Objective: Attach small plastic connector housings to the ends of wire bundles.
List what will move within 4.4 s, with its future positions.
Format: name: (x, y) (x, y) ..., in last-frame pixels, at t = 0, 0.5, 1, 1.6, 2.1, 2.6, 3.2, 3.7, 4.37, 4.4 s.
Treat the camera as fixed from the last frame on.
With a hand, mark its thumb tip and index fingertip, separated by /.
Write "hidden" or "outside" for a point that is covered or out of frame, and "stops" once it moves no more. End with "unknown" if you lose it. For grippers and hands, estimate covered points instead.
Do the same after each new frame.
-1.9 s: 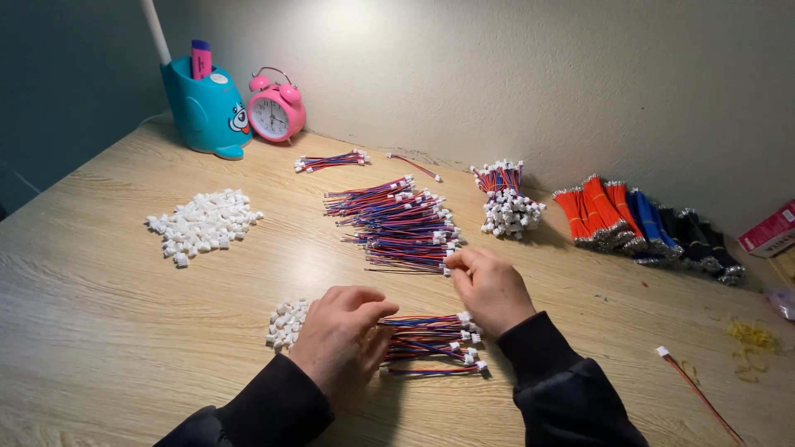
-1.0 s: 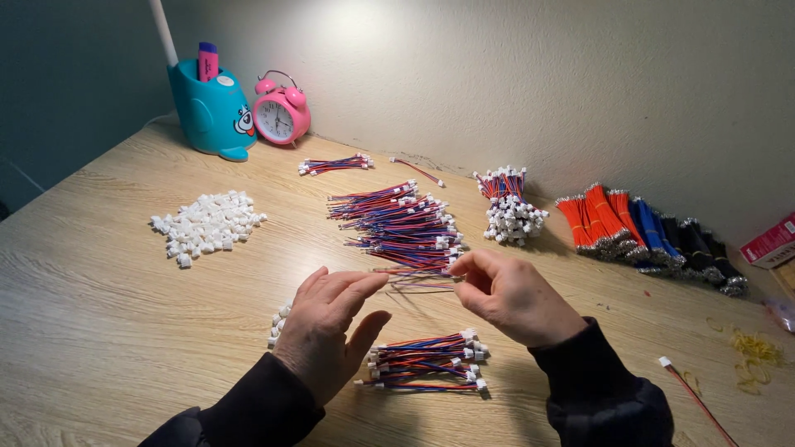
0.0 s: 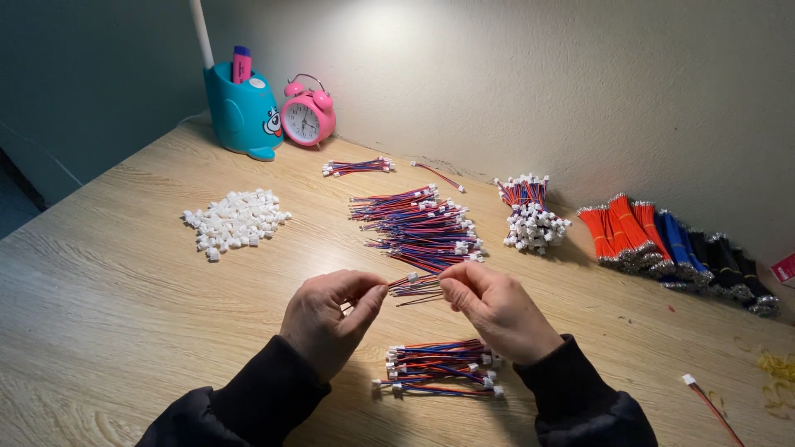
red, blue and black wire bundle: (404, 289) (410, 304) (423, 286) (427, 313) (427, 306) (425, 312) (426, 319) stops
left hand: (383, 288)/(389, 294) (402, 307)/(408, 316) (384, 295)/(384, 309) (401, 308)/(403, 303) (394, 301)/(395, 308) (396, 304)/(398, 309) (346, 307)/(342, 297) (365, 307)/(356, 306) (390, 312)/(394, 313) (391, 312)/(393, 314)
right hand: (443, 285)/(440, 288) (421, 300)/(415, 304) (460, 263)/(462, 295) (411, 311)/(418, 326) (415, 306)/(420, 318) (408, 309)/(407, 320) (408, 313)/(416, 327) stops

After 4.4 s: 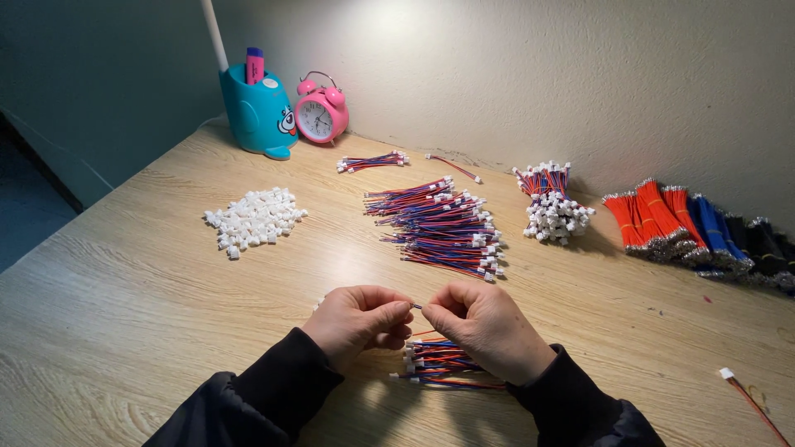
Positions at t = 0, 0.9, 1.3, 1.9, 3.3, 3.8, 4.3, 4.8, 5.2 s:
red, blue and black wire bundle: (445, 314) (444, 314) (446, 315) (446, 317) (438, 304) (440, 306) (439, 304) (449, 320) (439, 341)
left hand: (407, 307)/(410, 309) (402, 304)/(407, 295) (403, 305)/(409, 298) (411, 310)/(414, 304) (402, 298)/(406, 294) (404, 301)/(408, 297) (407, 298)/(410, 296) (415, 312)/(416, 309) (448, 413)/(459, 345)
right hand: (425, 309)/(433, 324) (426, 306)/(434, 321) (428, 305)/(436, 322) (424, 307)/(429, 324) (425, 309)/(434, 319) (426, 309)/(433, 318) (421, 303)/(426, 313) (478, 306)/(470, 303) (491, 276)/(490, 274)

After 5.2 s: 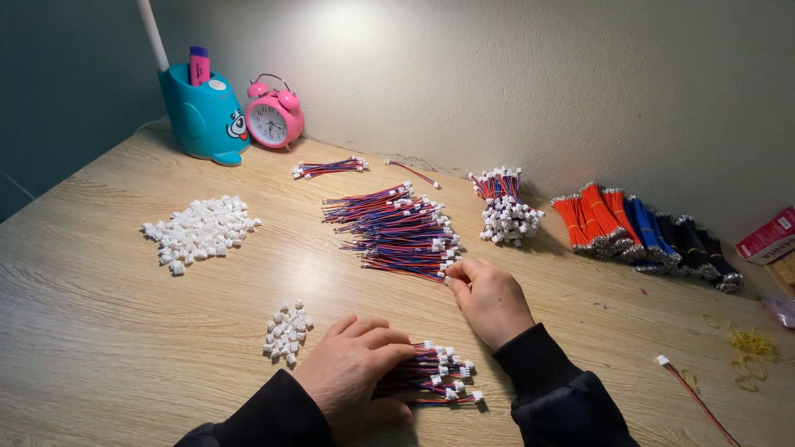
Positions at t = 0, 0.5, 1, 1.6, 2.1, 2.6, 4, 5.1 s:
red, blue and black wire bundle: (405, 272) (411, 280) (430, 272) (383, 306) (394, 304) (409, 309) (407, 319) (406, 317)
bunch of cables with white connectors on both ends: (415, 374) (406, 390) (397, 388) stops
left hand: (411, 422)/(420, 351) (410, 389)/(408, 343) (382, 323)/(378, 286) (379, 311)/(388, 306) (366, 308)/(369, 318) (365, 303)/(370, 305) (369, 307)/(372, 312) (368, 303)/(372, 315)
right hand: (451, 280)/(449, 278) (438, 301)/(449, 289) (462, 261)/(458, 248) (402, 305)/(399, 289) (413, 292)/(414, 276) (395, 311)/(394, 319) (388, 314)/(394, 329) (383, 310)/(388, 328)

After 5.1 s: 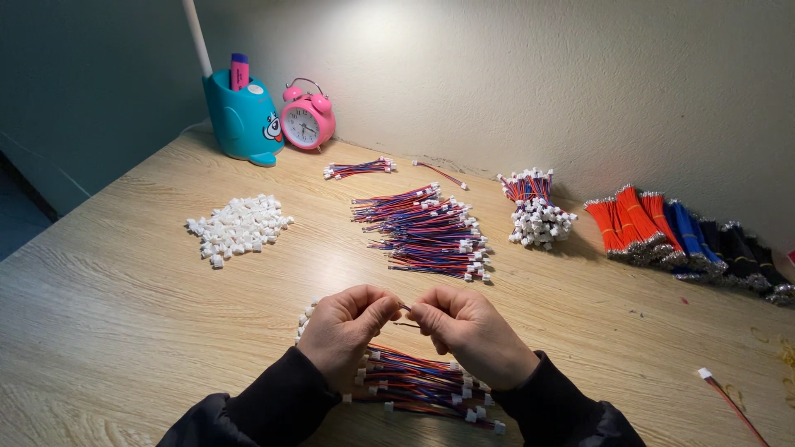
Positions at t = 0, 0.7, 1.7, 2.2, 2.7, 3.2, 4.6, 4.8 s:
red, blue and black wire bundle: (434, 317) (431, 319) (428, 328) (428, 329) (431, 324) (432, 324) (431, 333) (429, 332)
small white connector housing: hidden hidden hidden hidden (390, 305) (398, 312) (397, 325) (398, 324)
left hand: (396, 301)/(399, 314) (395, 300)/(397, 314) (338, 320)/(347, 306) (350, 320)/(343, 314) (387, 303)/(398, 299) (396, 317)/(403, 310) (395, 318)/(397, 327) (397, 317)/(400, 329)
right hand: (411, 309)/(415, 327) (407, 312)/(404, 320) (407, 321)/(418, 338) stops

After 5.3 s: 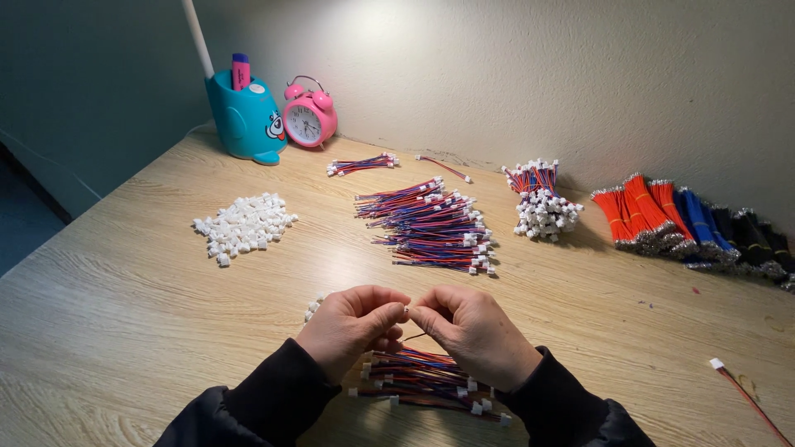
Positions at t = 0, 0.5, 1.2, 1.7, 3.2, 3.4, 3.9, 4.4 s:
red, blue and black wire bundle: (436, 318) (428, 306) (429, 303) (429, 305) (447, 341) (437, 342) stops
small white connector housing: (406, 309) (394, 300) (393, 299) (395, 301) hidden hidden hidden (392, 341)
left hand: (404, 307)/(409, 304) (392, 294)/(391, 296) (392, 295)/(390, 285) (393, 297)/(391, 287) (418, 321)/(409, 333) (413, 319)/(410, 328) (426, 315)/(429, 301) (406, 273)/(408, 271)
right hand: (411, 310)/(415, 325) (407, 318)/(409, 321) (412, 308)/(421, 317) (411, 307)/(420, 321) (475, 276)/(475, 272) (471, 282)/(477, 281) (465, 285)/(469, 287) (497, 283)/(483, 274)

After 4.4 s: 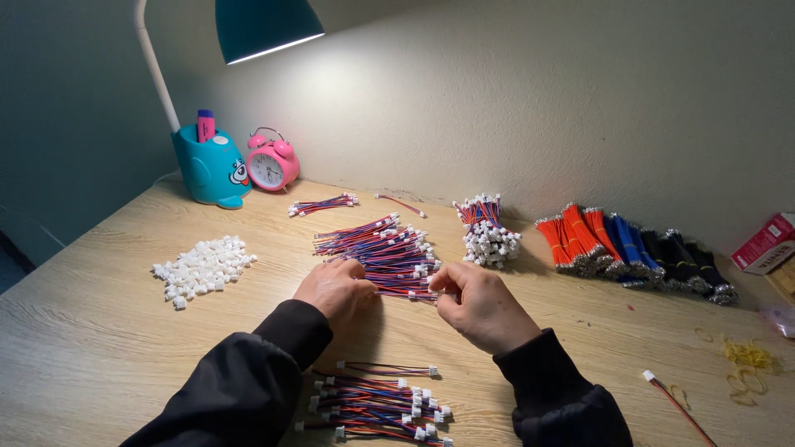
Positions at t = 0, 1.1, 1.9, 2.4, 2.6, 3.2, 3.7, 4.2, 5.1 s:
red, blue and black wire bundle: (404, 293) (386, 309) (395, 320) (394, 318) (394, 324) (397, 327) (397, 330) (395, 340) (395, 337)
left hand: (369, 298)/(371, 296) (353, 314)/(355, 325) (359, 320)/(364, 322) (364, 319)/(365, 326) (364, 321)/(364, 330) (368, 321)/(372, 327) (362, 319)/(358, 324) (306, 316)/(299, 310) (361, 312)/(369, 315)
right hand: (446, 301)/(434, 293) (418, 297)/(413, 291) (383, 318)/(390, 334) (384, 317)/(383, 325) (379, 325)/(374, 320) (380, 323)/(384, 336) (379, 327)/(383, 337) (377, 338)/(382, 348) (373, 335)/(378, 348)

